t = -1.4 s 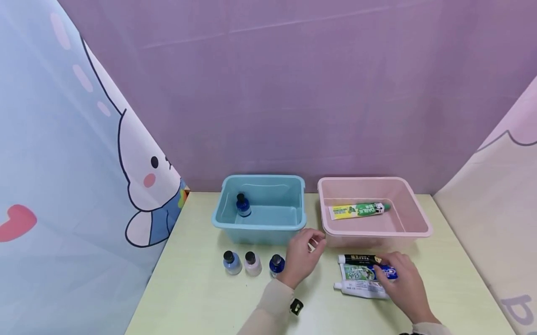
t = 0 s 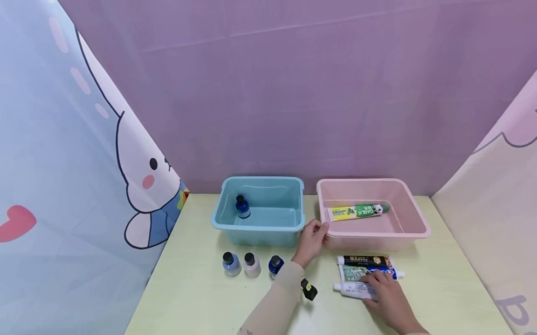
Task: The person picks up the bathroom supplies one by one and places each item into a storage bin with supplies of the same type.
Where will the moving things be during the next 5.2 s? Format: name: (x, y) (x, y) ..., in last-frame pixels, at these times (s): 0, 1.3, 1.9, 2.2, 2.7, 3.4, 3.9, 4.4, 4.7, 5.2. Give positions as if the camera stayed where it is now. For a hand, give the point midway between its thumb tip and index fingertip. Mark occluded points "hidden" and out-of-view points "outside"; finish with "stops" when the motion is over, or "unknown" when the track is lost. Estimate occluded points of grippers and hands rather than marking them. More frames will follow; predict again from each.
white toothpaste tube: (367, 290) (368, 292) (374, 283) (377, 276) (379, 266) (382, 252) (384, 240) (385, 227) (383, 221) (375, 212)
right hand: (360, 292) (364, 292) (372, 285) (377, 277) (381, 268) (383, 254) (385, 242) (389, 229) (387, 223) (379, 214)

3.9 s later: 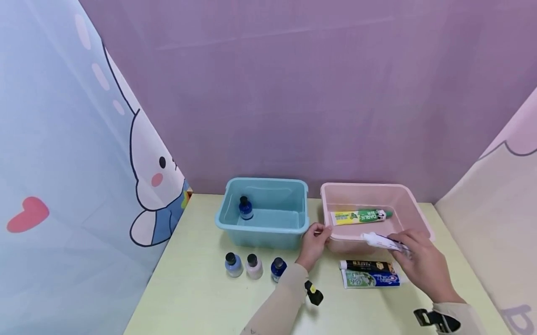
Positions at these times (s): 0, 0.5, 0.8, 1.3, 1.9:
white toothpaste tube: (388, 244) (390, 232) (387, 225) (380, 216) (371, 210)
right hand: (388, 246) (393, 234) (391, 228) (383, 218) (375, 212)

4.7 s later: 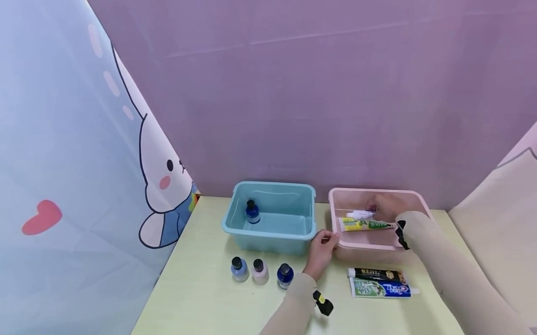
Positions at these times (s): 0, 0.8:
white toothpaste tube: (364, 214) (367, 235)

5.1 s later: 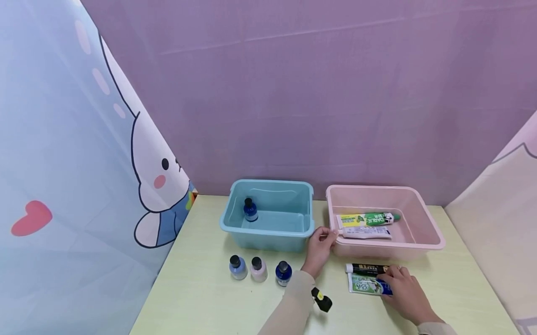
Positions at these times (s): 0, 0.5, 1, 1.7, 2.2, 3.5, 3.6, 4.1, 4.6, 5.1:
blue and green toothpaste tube: (380, 287) (380, 288) (381, 289) (381, 290) (381, 286) (384, 272) (384, 270) (385, 269) (387, 262) (389, 253)
right hand: (377, 290) (378, 291) (378, 291) (379, 292) (381, 288) (385, 273) (386, 273) (386, 270) (389, 264) (390, 256)

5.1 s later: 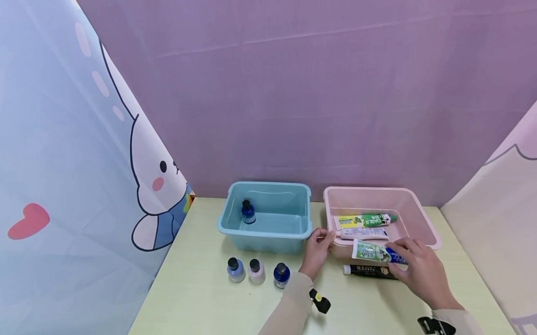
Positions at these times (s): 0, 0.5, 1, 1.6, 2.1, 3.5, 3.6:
blue and green toothpaste tube: (386, 253) (388, 244) (390, 239) (389, 229) (385, 220) (378, 210) (377, 210)
right hand: (387, 256) (389, 246) (390, 239) (388, 230) (387, 222) (380, 212) (378, 211)

